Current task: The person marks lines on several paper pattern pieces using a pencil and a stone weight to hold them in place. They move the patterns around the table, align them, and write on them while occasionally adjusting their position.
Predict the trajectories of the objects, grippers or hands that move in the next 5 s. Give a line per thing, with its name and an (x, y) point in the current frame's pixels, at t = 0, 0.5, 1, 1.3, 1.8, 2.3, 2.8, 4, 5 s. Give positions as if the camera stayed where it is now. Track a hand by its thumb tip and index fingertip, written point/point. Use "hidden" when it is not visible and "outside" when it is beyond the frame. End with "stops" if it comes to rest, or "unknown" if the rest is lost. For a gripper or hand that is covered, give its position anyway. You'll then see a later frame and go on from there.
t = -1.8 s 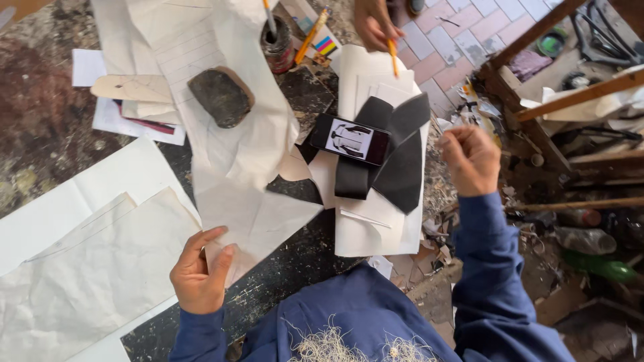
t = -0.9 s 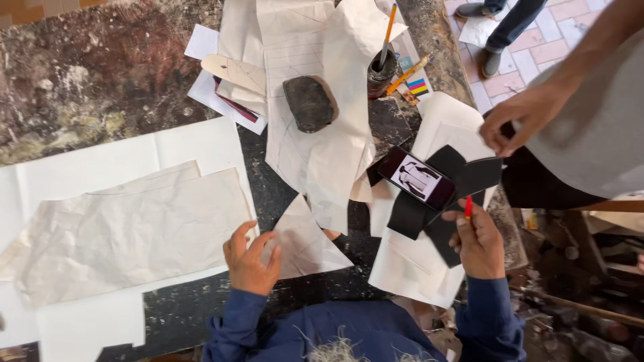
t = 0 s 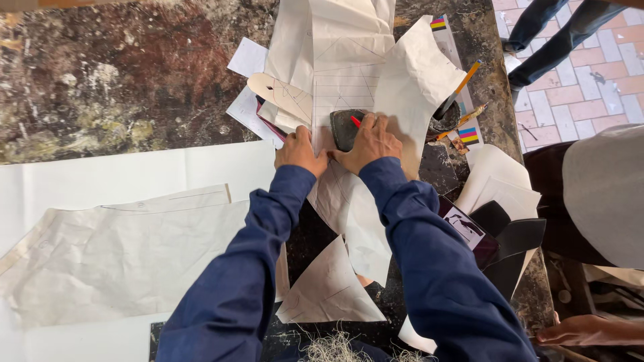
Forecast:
yellow pen: (360, 127) (417, 142) (492, 214) (479, 216) (486, 220) (413, 217) (428, 230) hidden outside
red pen cap: (355, 121) (411, 130) (489, 201) (477, 205) (482, 208) (407, 208) (423, 221) (287, 107) outside
dark stone weight: (352, 130) (397, 151) (471, 214) (460, 213) (462, 220) (395, 221) (410, 234) (275, 103) (278, 111)
long paper pattern piece: (367, 90) (355, 107) (363, 121) (360, 120) (313, 135) (289, 141) (344, 134) (242, 150) (242, 150)
left hand: (326, 149)/(307, 134) (369, 198)/(344, 169) (370, 187)/(350, 147) (384, 190)/(346, 139) (300, 113)/(296, 113) (286, 124)/(281, 130) (337, 168)/(313, 148) (210, 122)/(192, 111) unknown
right hand: (334, 156)/(375, 119) (379, 170)/(413, 133) (447, 227)/(491, 204) (438, 232)/(467, 224) (442, 238)/(486, 212) (382, 248)/(416, 204) (392, 257)/(429, 217) (271, 158)/(298, 99) outside

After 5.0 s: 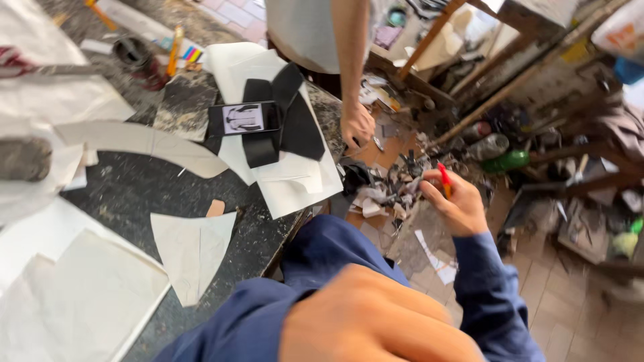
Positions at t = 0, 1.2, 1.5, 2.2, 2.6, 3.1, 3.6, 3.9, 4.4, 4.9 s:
yellow pen: (447, 187) (489, 70) (420, 148) (259, 185) (203, 299) (239, 261) (186, 265) (172, 271) (178, 272) (162, 276)
red pen cap: (443, 173) (488, 55) (415, 141) (290, 163) (182, 301) outside hidden hidden hidden hidden
right hand: (424, 183)/(426, 173) (471, 74)/(472, 72) (400, 160)/(408, 158) (266, 166)/(258, 184) (219, 292)/(222, 298) (251, 266)/(244, 256) (168, 266)/(173, 273) (156, 271)/(159, 274) (165, 277)/(165, 277) (153, 282)/(152, 277)

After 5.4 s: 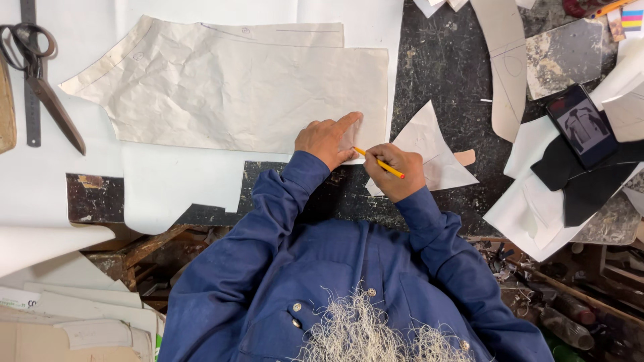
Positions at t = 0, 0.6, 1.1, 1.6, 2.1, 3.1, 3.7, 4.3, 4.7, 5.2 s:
yellow pen: (379, 163) (380, 172) (255, 192) (256, 201) (254, 201) (250, 212) (253, 205) (257, 207) (253, 222) (255, 215)
left hand: (355, 156)/(357, 113) (337, 146)/(329, 117) (234, 193)/(220, 172) (239, 196)/(227, 172) (242, 205)/(241, 173) stops
right hand: (370, 155)/(372, 152) (366, 168)/(369, 159) (242, 196)/(242, 189) (243, 200)/(245, 194) (241, 195)/(243, 190) (237, 207)/(238, 200) (241, 202)/(242, 196) (243, 210)/(241, 201) (246, 212)/(243, 203) (245, 205)/(246, 198)

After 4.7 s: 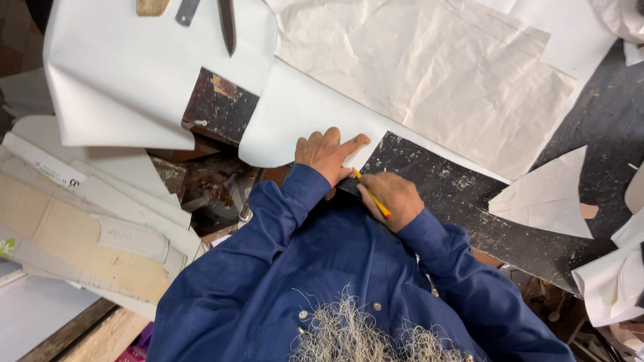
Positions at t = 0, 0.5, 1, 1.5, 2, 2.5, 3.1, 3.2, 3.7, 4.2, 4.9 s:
yellow pen: (372, 194) (377, 188) (380, 187) (376, 188) (377, 189) (376, 190) (394, 168) (375, 193) (377, 193) (486, 191) outside
left hand: (351, 172)/(366, 138) (351, 172)/(366, 139) (353, 174)/(367, 139) (352, 173)/(366, 139) (352, 173)/(366, 139) (352, 174)/(367, 140) (354, 175)/(369, 138) (352, 176)/(368, 139) (353, 177)/(368, 139) (364, 166)/(373, 136) outside
right hand: (369, 181)/(370, 171) (371, 175)/(373, 168) (373, 171)/(373, 169) (369, 174)/(369, 173) (367, 174)/(369, 172) (365, 177)/(366, 175) (375, 169)/(375, 167) (370, 175)/(371, 171) (370, 175)/(372, 171) (477, 181)/(471, 178) outside

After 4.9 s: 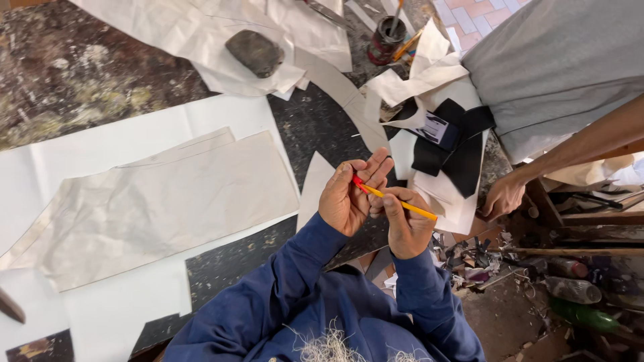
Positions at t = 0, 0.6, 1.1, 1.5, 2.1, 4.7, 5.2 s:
yellow pen: (399, 202) (457, 158) (472, 138) (471, 124) (502, 35) stops
red pen cap: (358, 182) (414, 137) (433, 110) (440, 104) (503, 22) stops
left hand: (343, 163)/(358, 165) (398, 122)/(417, 121) (416, 97)/(436, 98) (427, 86)/(449, 85) (396, 129)/(405, 132) unknown
right hand: (393, 197)/(387, 194) (457, 152)/(449, 153) (465, 130)/(461, 129) (461, 112)/(456, 115) (495, 80)/(478, 78) (399, 174)/(371, 173) (391, 175)/(367, 174)

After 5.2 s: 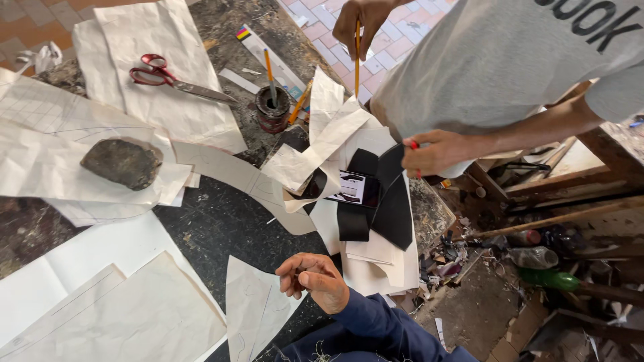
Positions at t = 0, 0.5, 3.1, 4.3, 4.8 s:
yellow pen: (357, 58) (357, 58) hidden (414, 308) (354, 146)

